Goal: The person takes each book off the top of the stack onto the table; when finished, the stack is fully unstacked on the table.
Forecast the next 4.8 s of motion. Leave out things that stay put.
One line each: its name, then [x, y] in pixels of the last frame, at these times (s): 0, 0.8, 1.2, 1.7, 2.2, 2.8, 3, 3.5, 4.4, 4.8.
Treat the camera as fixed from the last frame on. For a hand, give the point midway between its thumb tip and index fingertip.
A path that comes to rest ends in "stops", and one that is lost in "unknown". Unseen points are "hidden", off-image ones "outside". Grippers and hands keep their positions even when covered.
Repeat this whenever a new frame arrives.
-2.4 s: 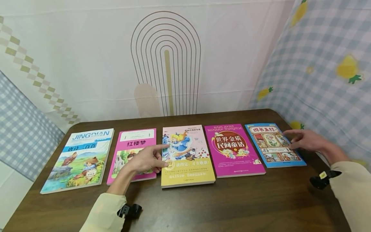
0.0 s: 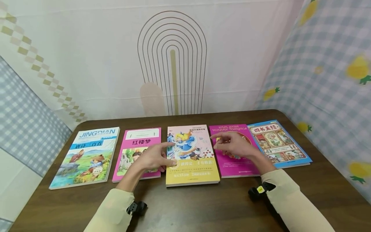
right hand: [213, 143] [207, 146] [207, 146] [209, 147] stops

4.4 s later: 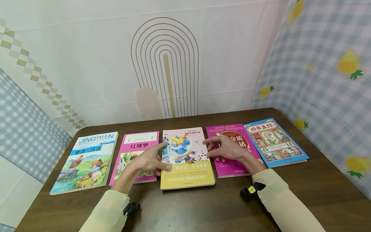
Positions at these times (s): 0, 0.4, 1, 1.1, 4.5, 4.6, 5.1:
pink and yellow Alice in Wonderland book: [185, 157] [181, 158] [169, 156] [165, 155] [61, 220] stops
left hand: [171, 154] [167, 155] [153, 149] [149, 149] unknown

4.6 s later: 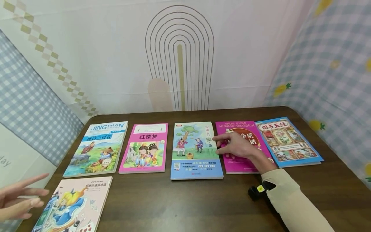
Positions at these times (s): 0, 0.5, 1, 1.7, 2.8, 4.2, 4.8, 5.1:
green and blue fables book with tree cover: [195, 150] [195, 150] [195, 150] [195, 150] [194, 150] [186, 148] [169, 147] [155, 155]

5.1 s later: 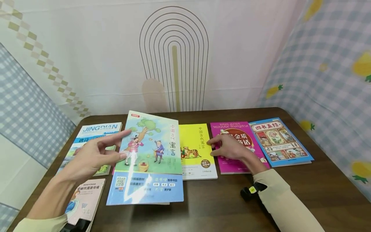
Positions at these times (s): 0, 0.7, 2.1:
green and blue fables book with tree cover: [150, 157] [133, 189] [129, 213]
left hand: [130, 143] [105, 174] [107, 209]

